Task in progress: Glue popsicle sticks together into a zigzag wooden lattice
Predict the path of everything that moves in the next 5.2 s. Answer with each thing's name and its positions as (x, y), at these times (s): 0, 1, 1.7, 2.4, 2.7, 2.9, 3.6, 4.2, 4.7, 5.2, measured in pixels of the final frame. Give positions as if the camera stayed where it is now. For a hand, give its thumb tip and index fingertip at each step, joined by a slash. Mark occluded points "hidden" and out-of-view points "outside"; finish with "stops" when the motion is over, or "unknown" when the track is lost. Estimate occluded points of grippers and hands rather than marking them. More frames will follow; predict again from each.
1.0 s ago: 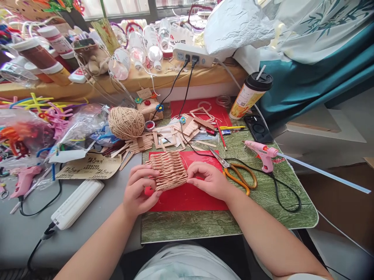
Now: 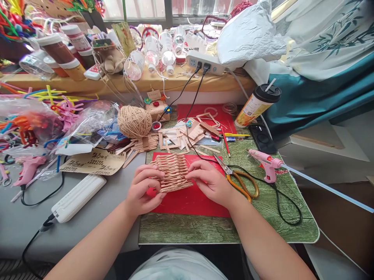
woven wooden stick lattice: (172, 173) (171, 173) (171, 173) (170, 173) (175, 178) (178, 177) (180, 169) (163, 173) (158, 174) (157, 174)
left hand: (162, 189)/(158, 192) (161, 189)/(156, 192) (162, 189)/(156, 192) (168, 192)/(162, 175) (180, 193)/(191, 158) (180, 186)/(191, 157) (176, 182)/(186, 157) (160, 187)/(154, 167) (155, 191)/(146, 168) (152, 195)/(145, 181)
right hand: (195, 179)/(186, 181) (199, 175)/(195, 179) (196, 177)/(198, 183) (189, 182)/(191, 187) (188, 182)/(192, 187) (188, 182)/(193, 187) (201, 183)/(196, 182) (194, 181)/(188, 180) (186, 175)/(182, 176) (182, 183)/(181, 184)

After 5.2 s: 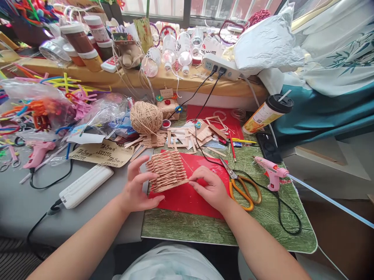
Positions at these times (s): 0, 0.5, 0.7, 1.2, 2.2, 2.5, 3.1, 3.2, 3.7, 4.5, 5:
woven wooden stick lattice: (167, 170) (168, 170) (168, 170) (168, 170) (168, 170) (168, 170) (173, 172) (175, 173) (177, 171) (170, 170) (164, 175)
left hand: (160, 190)/(155, 176) (160, 188)/(162, 186) (161, 187)/(163, 188) (161, 188)/(161, 188) (161, 190)/(155, 194) (160, 189)/(154, 194) (175, 188)/(178, 164) (178, 187)/(186, 158) (176, 186)/(185, 168) (172, 193)/(172, 189) (161, 195)/(156, 199)
right hand: (191, 182)/(190, 182) (190, 183)/(191, 184) (190, 183)/(191, 184) (190, 183)/(191, 184) (190, 183)/(190, 185) (191, 182)/(190, 184) (191, 184)/(190, 185) (191, 184)/(191, 185) (187, 188)/(190, 187) (174, 194)/(177, 199) (180, 194)/(173, 194)

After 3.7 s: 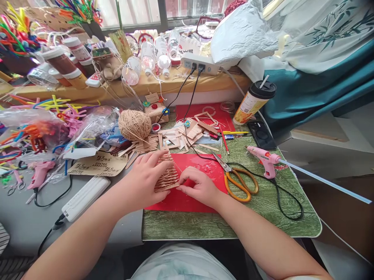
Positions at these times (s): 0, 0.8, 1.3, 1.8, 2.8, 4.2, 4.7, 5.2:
woven wooden stick lattice: (166, 173) (157, 173) (151, 179) (151, 180) (148, 182) (158, 183) (166, 172) (170, 174)
ball of jute twine: (135, 125) (135, 125) (135, 125) (136, 130) (146, 137) (151, 137) stops
left hand: (166, 187)/(173, 169) (162, 195)/(159, 190) (152, 198)/(145, 203) (146, 198)/(138, 205) (141, 201)/(132, 208) (152, 193)/(166, 171) (160, 186)/(169, 161) (169, 190)/(156, 166)
right hand: (177, 188)/(180, 187) (163, 196)/(165, 199) (168, 195)/(161, 195) (176, 175)/(174, 178) (186, 184)/(180, 185) (178, 188)/(177, 191) (192, 178)/(188, 180) (193, 178)/(189, 178)

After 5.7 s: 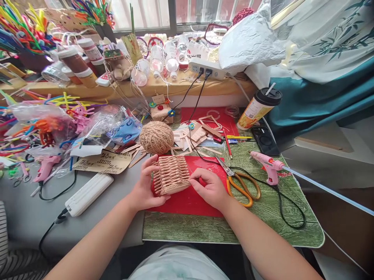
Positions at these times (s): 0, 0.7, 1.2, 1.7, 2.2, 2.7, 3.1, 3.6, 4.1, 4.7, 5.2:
left hand: (167, 192)/(160, 169) (167, 190)/(169, 190) (182, 185)/(184, 181) (170, 189)/(171, 178) (175, 189)/(177, 179) (172, 185)/(170, 187) (169, 186)/(162, 190) (164, 194)/(160, 193) (170, 196)/(179, 164) (172, 192)/(179, 167) (173, 197)/(178, 170)
right hand: (191, 180)/(191, 184) (194, 182)/(195, 185) (190, 182)/(188, 181) (197, 178)/(197, 182) (196, 182)/(194, 180) (192, 181)/(191, 181) (190, 183)/(188, 182) (190, 185)/(188, 186) (191, 188)/(188, 190) (194, 193)/(190, 192) (198, 186)/(197, 191)

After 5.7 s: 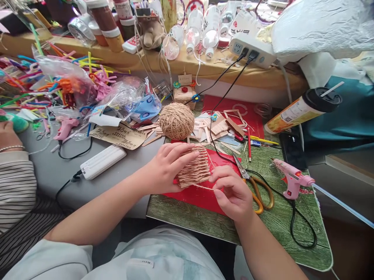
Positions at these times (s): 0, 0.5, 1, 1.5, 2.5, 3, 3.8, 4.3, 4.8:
left hand: (188, 181)/(199, 155) (189, 180)/(201, 153) (192, 178)/(205, 152) (183, 178)/(199, 155) (185, 178)/(197, 154) (183, 177)/(194, 154) (182, 176)/(191, 155) (182, 177)/(192, 156) (182, 175)/(192, 152)
right hand: (215, 189)/(215, 192) (216, 192)/(215, 193) (204, 187)/(198, 182) (193, 187)/(184, 188) (198, 179)/(192, 181) (211, 175)/(205, 174) (214, 170)/(211, 168) (217, 173)/(213, 169) (213, 172)/(208, 170)

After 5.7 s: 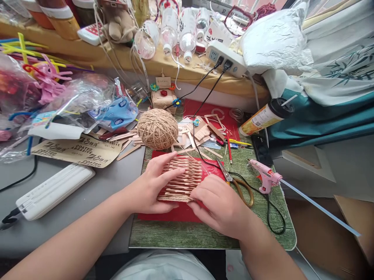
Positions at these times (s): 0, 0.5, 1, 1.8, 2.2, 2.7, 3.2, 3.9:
woven wooden stick lattice: (180, 178) (174, 179) (173, 183) (174, 183) (175, 184) (175, 184) (177, 183) (177, 187)
ball of jute twine: (157, 129) (157, 129) (157, 129) (155, 144) stops
left hand: (173, 198)/(182, 169) (174, 210)/(172, 197) (169, 207)/(162, 209) (168, 204)/(160, 207) (175, 212)/(167, 212) (175, 212)/(170, 215) (174, 210)/(171, 215) (178, 211)/(177, 203)
right hand: (193, 201)/(191, 205) (179, 204)/(181, 209) (178, 209)/(181, 208) (202, 196)/(193, 194) (201, 195)/(197, 193) (199, 191)/(193, 189) (204, 186)/(195, 183) (190, 197)/(193, 188)

